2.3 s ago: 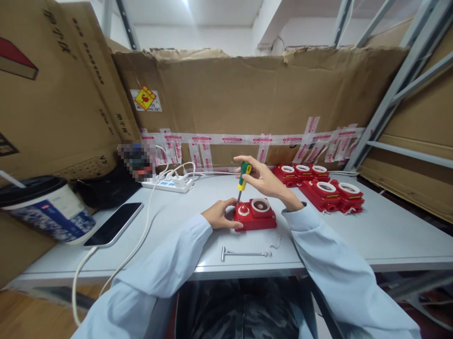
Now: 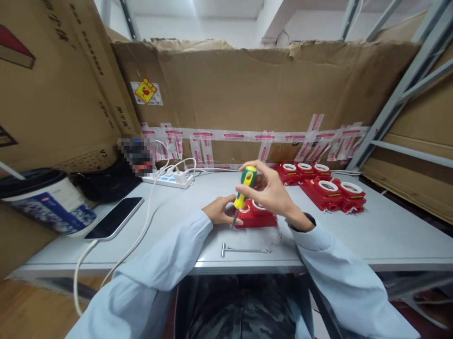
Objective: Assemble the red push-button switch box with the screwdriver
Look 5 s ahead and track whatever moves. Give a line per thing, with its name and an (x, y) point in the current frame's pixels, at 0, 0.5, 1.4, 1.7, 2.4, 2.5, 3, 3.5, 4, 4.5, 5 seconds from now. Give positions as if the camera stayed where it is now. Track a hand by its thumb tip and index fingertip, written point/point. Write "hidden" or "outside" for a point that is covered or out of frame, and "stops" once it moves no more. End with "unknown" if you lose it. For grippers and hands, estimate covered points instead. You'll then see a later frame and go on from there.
green and yellow screwdriver: (242, 196) (228, 214) (253, 188) (251, 187) (248, 190) (248, 189) (251, 186) (250, 189) (242, 192) stops
right hand: (237, 189)/(240, 172) (223, 208)/(222, 195) (249, 181)/(254, 165) (247, 181)/(253, 166) (243, 185)/(246, 169) (243, 184)/(246, 169) (247, 176)/(253, 167) (244, 174)/(256, 168) (241, 183)/(235, 167) stops

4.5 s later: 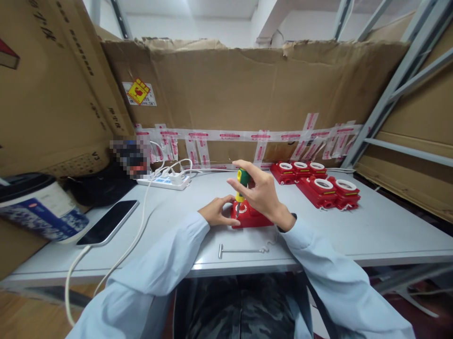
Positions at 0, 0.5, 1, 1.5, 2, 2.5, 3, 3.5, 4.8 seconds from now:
green and yellow screwdriver: (241, 192) (240, 193) (243, 192) (239, 190) (242, 193) (239, 191) (241, 193) (242, 194) (250, 184)
left hand: (239, 224)/(240, 204) (239, 224)/(240, 205) (239, 224)/(240, 204) (246, 197)/(237, 191) (242, 199)/(235, 192) (242, 200)/(236, 192) (243, 201)/(237, 196) (247, 220)/(249, 196) (243, 225)/(248, 198)
right hand: (234, 181)/(233, 165) (236, 182)/(232, 166) (238, 182)/(234, 170) (239, 179)/(232, 166) (231, 182)/(244, 177) (232, 183)/(241, 170) (232, 184)/(240, 173) (237, 185)/(238, 176) (250, 175)/(257, 161)

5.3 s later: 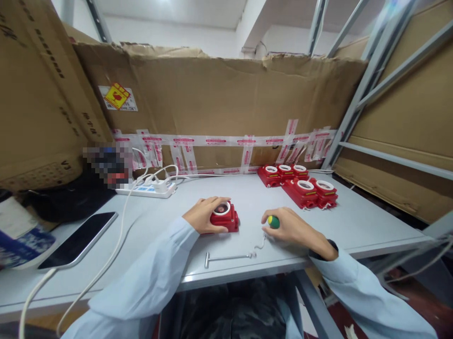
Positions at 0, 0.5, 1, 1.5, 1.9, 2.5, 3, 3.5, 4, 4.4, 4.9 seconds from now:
green and yellow screwdriver: (274, 223) (272, 229) (272, 230) (259, 206) (260, 205) (258, 204) (250, 216) (249, 216) (251, 212) (251, 210) (255, 204)
red push-button switch box: (221, 218) (220, 217) (217, 216) (214, 215) (214, 215) (214, 215) (219, 214) (219, 214) (218, 211) (219, 206) (219, 201)
left hand: (226, 230)/(230, 200) (226, 229)/(230, 201) (223, 226)/(226, 199) (246, 215)/(243, 212) (240, 206)/(238, 209) (239, 214)/(238, 201) (228, 227)/(229, 196) (228, 227)/(229, 197) (227, 225)/(228, 194) (229, 221)/(227, 192) (230, 211)/(223, 189)
right hand: (266, 227)/(265, 225) (268, 233)/(267, 237) (269, 233)/(267, 235) (246, 212)/(247, 215) (241, 207)/(239, 208) (243, 210)/(242, 213) (243, 220)/(240, 224) (242, 221)/(242, 226) (238, 217)/(241, 220) (239, 212)/(241, 217) (241, 204)/(241, 206)

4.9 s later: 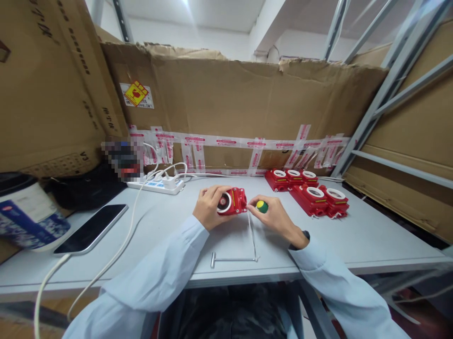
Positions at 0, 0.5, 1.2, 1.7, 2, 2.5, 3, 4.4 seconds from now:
green and yellow screwdriver: (263, 208) (261, 214) (264, 212) (259, 217) (260, 222) (277, 201) (288, 219) (278, 238)
red push-button switch box: (228, 202) (228, 206) (228, 204) (226, 210) (228, 220) (231, 225) stops
left hand: (237, 213)/(231, 190) (237, 218)/(233, 194) (238, 218)/(232, 191) (235, 226)/(233, 197) (237, 237)/(237, 203) (238, 241)/(241, 208) stops
right hand: (249, 207)/(249, 209) (250, 212)/(249, 215) (252, 211)/(248, 211) (248, 218)/(248, 220) (249, 228)/(250, 229) (266, 188)/(262, 186) (286, 217)/(286, 213) (282, 240)/(275, 237)

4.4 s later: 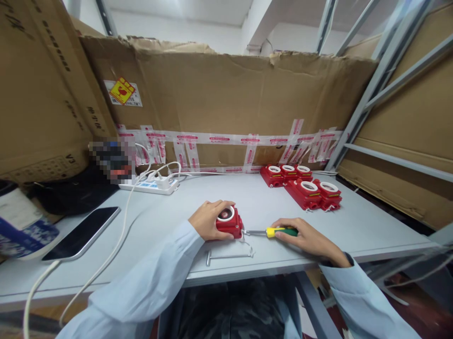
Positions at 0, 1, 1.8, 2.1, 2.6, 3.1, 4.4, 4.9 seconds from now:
green and yellow screwdriver: (274, 233) (271, 231) (270, 229) (270, 231) (269, 229) (273, 229) (305, 251) (293, 209)
red push-button switch box: (226, 222) (225, 221) (226, 222) (225, 221) (226, 221) (215, 213) (214, 219) (217, 220)
left hand: (234, 238)/(235, 205) (233, 237)/(235, 206) (233, 237)/(236, 206) (233, 237)/(235, 206) (233, 237)/(235, 206) (225, 228)/(226, 197) (258, 263)/(260, 260) (228, 233)/(231, 207)
right hand: (278, 234)/(271, 232) (277, 236)/(274, 233) (268, 229)/(271, 232) (269, 235)/(268, 229) (268, 234)/(266, 229) (273, 234)/(270, 229) (305, 255)/(301, 253) (294, 215)/(296, 210)

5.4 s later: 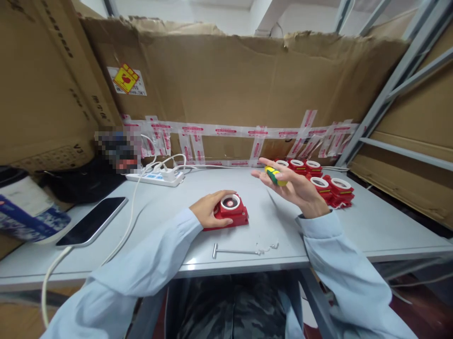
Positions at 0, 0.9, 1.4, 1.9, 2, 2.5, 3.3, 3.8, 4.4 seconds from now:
green and yellow screwdriver: (274, 176) (272, 185) (264, 190) (256, 187) (255, 188) (258, 187) (254, 186) (252, 188) (257, 190)
left hand: (232, 222)/(237, 194) (232, 231)/(235, 194) (231, 226)/(239, 196) stops
right hand: (272, 177)/(262, 160) (262, 178)/(265, 185) (255, 183)/(260, 189) (247, 181)/(255, 186) (245, 183)/(251, 175) (251, 179)/(257, 165) (246, 169)/(259, 167) (250, 182)/(249, 175) (253, 174)/(259, 170)

